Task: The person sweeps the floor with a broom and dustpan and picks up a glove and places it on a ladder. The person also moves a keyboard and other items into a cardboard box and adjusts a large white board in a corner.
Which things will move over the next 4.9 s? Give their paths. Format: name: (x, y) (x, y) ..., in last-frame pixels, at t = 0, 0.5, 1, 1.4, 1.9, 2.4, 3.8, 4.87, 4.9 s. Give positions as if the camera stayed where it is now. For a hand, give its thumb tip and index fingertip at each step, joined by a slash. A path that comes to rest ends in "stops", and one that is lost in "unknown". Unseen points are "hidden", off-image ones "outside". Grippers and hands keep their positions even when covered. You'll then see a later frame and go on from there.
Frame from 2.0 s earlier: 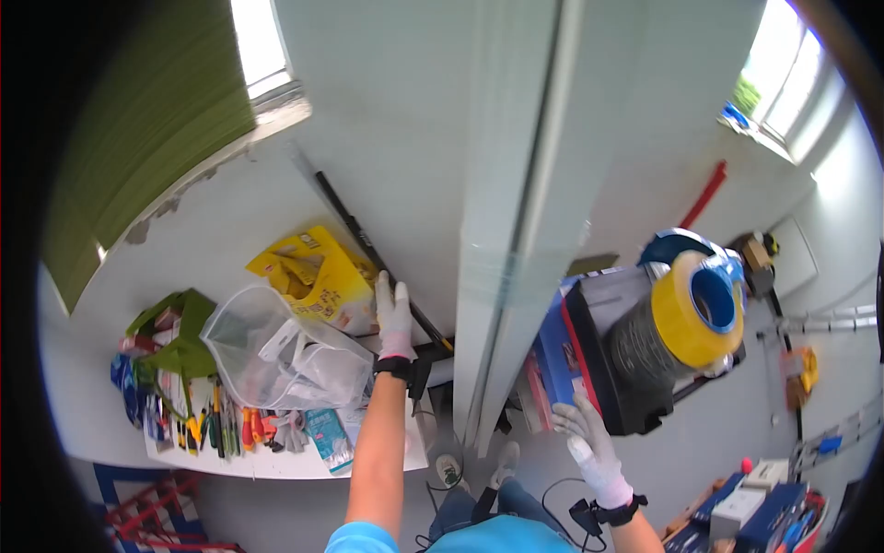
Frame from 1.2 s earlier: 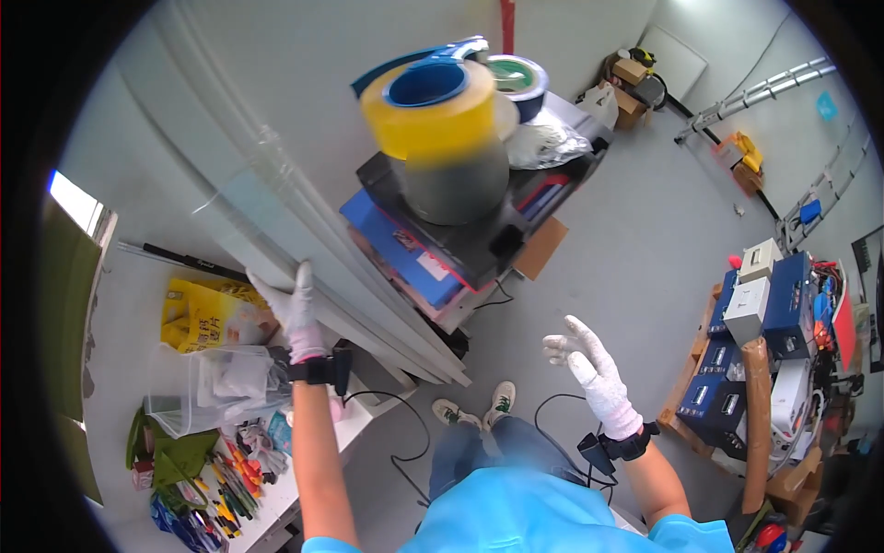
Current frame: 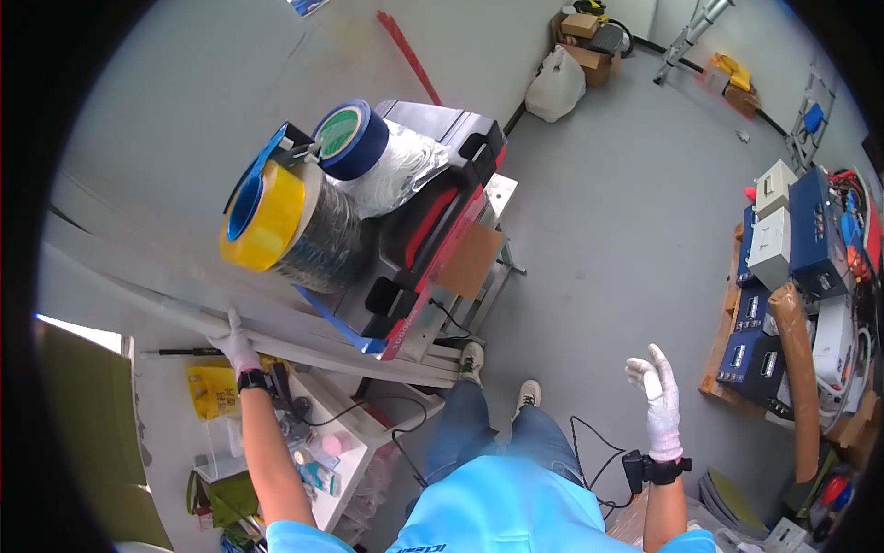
red broom: (750, 194) (750, 194) (750, 194) (750, 194) (750, 194) (750, 194) (783, 220) (626, 159) (621, 163)
left hand: (234, 306)/(207, 319) (240, 308)/(217, 329) (253, 317)/(235, 341) (258, 334)/(233, 357) (417, 340)/(394, 347) (497, 217)/(495, 224) (678, 85)/(671, 90) (704, 182)/(697, 192) (703, 185)/(696, 194)
right hand: (652, 371)/(652, 347) (637, 372)/(639, 354) (612, 379)/(624, 358) (692, 376)/(694, 363) (748, 305)/(742, 302) (737, 221)/(738, 222) (837, 214)/(841, 219) (739, 104)/(729, 101) (728, 104)/(719, 104)

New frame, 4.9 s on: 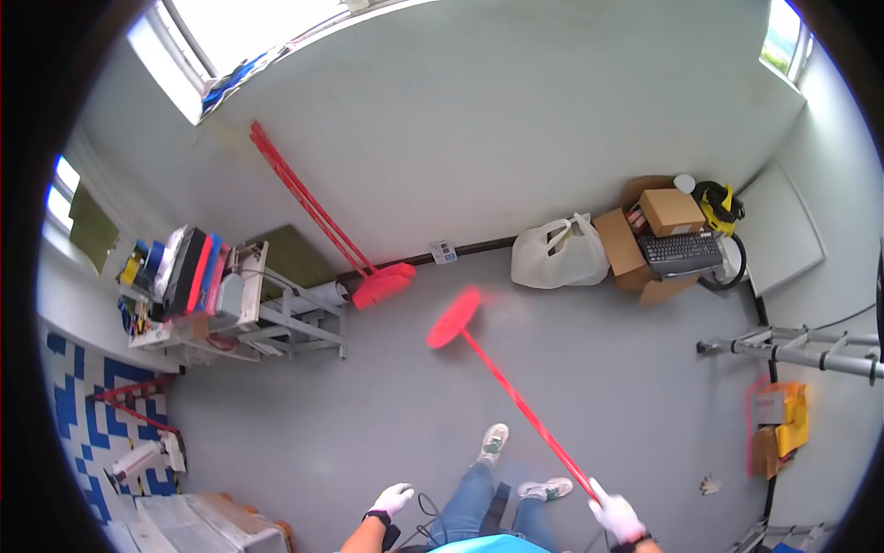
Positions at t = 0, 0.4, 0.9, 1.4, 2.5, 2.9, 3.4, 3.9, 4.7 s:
red broom: (506, 384) (420, 376) (618, 472) (681, 474) (685, 451) (662, 522) outside outside outside
left hand: (412, 492)/(409, 486) (354, 489)/(350, 487) (419, 422)/(413, 415) (503, 412)/(495, 404) (691, 342)/(685, 341) (665, 368)/(657, 367) (690, 432)/(684, 428) (738, 448)/(733, 442) (701, 484)/(698, 480)
right hand: (592, 503)/(593, 487) (490, 429)/(488, 418) outside outside (694, 552)/(696, 544) outside unknown

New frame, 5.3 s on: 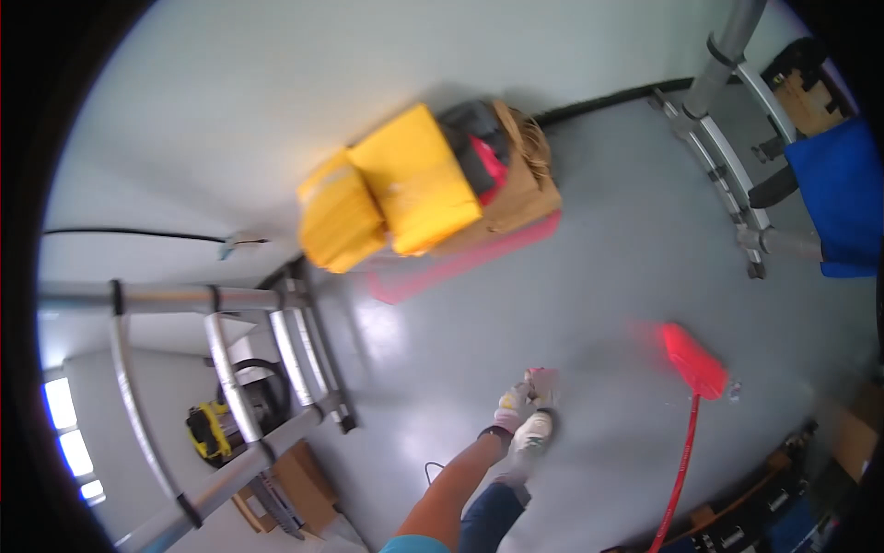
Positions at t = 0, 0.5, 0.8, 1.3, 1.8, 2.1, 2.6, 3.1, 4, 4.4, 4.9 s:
red broom: (691, 431) (672, 458) outside outside (444, 510) (517, 503) (446, 518) (306, 469) (335, 472) (293, 478) outside
white work glove with pink cuff: (541, 387) (369, 520) (274, 532) hidden hidden hidden hidden hidden hidden hidden hidden
left hand: (536, 401)/(532, 393) (354, 520)/(336, 499) (258, 532)/(241, 519) unknown

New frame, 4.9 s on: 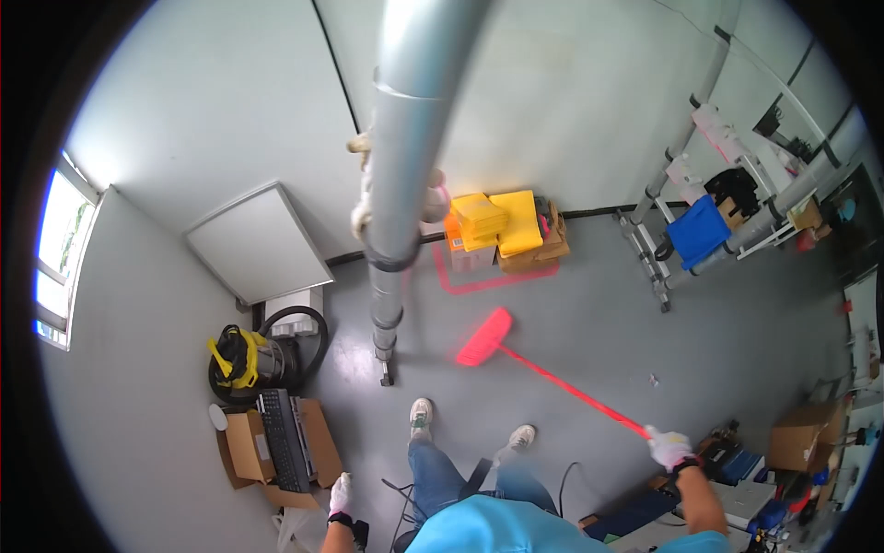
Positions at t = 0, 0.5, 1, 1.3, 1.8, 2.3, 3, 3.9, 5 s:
red broom: (555, 380) (566, 378) (461, 351) (505, 389) (583, 404) (640, 396) (688, 402) (744, 365) (740, 275)
left hand: (345, 475)/(350, 477) (385, 499)/(387, 498) (410, 546)/(413, 548) outside (398, 520)/(404, 524) (446, 502)/(448, 505) (500, 470)/(495, 478) (514, 388)/(512, 400) (596, 289)/(593, 298)
right hand: (653, 442)/(652, 431) (680, 441)/(678, 429) (556, 410)/(554, 400) (628, 429)/(622, 415) (680, 459)/(677, 442) (706, 435)/(705, 441) (744, 442)/(739, 434) (783, 423)/(781, 416) (763, 345)/(762, 337)

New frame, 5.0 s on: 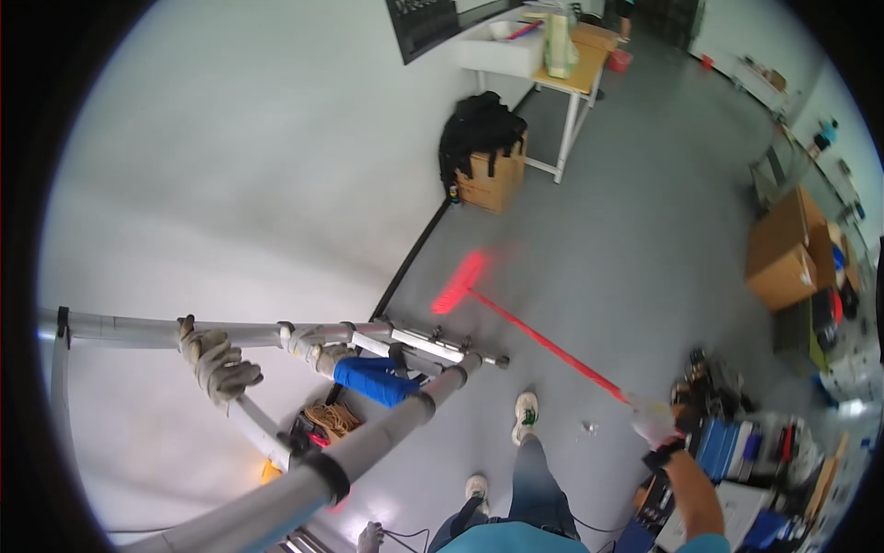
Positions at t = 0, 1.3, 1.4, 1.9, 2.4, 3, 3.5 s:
red broom: (528, 330) (484, 262) (481, 257) (517, 263) (531, 251) (538, 235) (518, 282)
left hand: (371, 524)/(380, 525) (420, 533)/(429, 532) (419, 545)/(428, 545) (434, 526)/(440, 527) (464, 495)/(479, 503) (462, 250)/(460, 253) (454, 215)/(450, 215)
right hand: (633, 407)/(626, 392) (569, 290)/(563, 283) (565, 282)/(558, 277) (618, 317)/(614, 311) (618, 296)/(614, 291) (659, 280)/(655, 275) (637, 298)/(648, 302)

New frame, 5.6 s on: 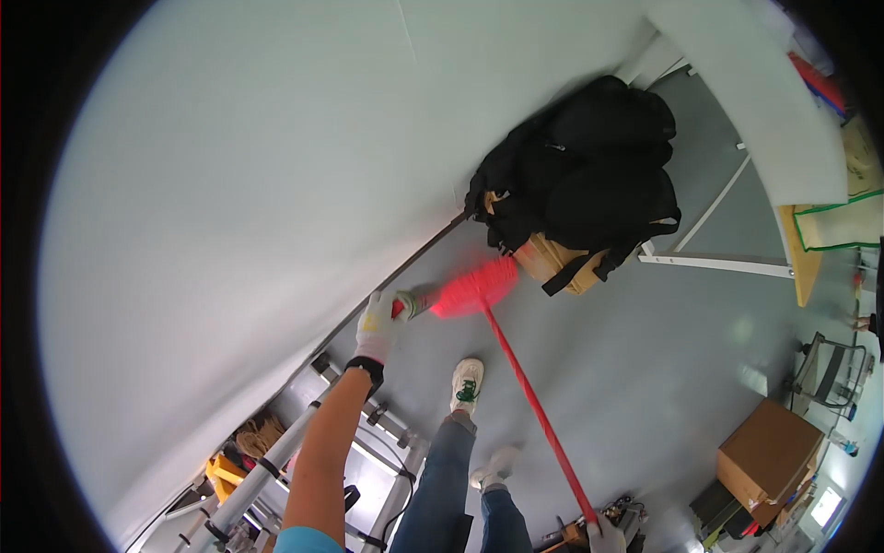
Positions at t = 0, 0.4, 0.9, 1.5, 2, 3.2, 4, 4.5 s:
red broom: (525, 387) (527, 358) (519, 406) (539, 425) (523, 392) (577, 528) outside outside
spray can with red cap: (413, 301) (408, 347) (430, 345) (461, 276) hidden (496, 260) hidden hidden
left hand: (406, 308)/(397, 296) (394, 353)/(386, 343) (411, 355)/(404, 343) (441, 286)/(435, 274) (443, 233)/(438, 224) (354, 370)/(352, 347) (661, 483)/(667, 473) (706, 504)/(705, 502)
right hand: (595, 522)/(599, 511) (600, 486)/(604, 479) (594, 542)/(600, 531) outside outside outside outside outside

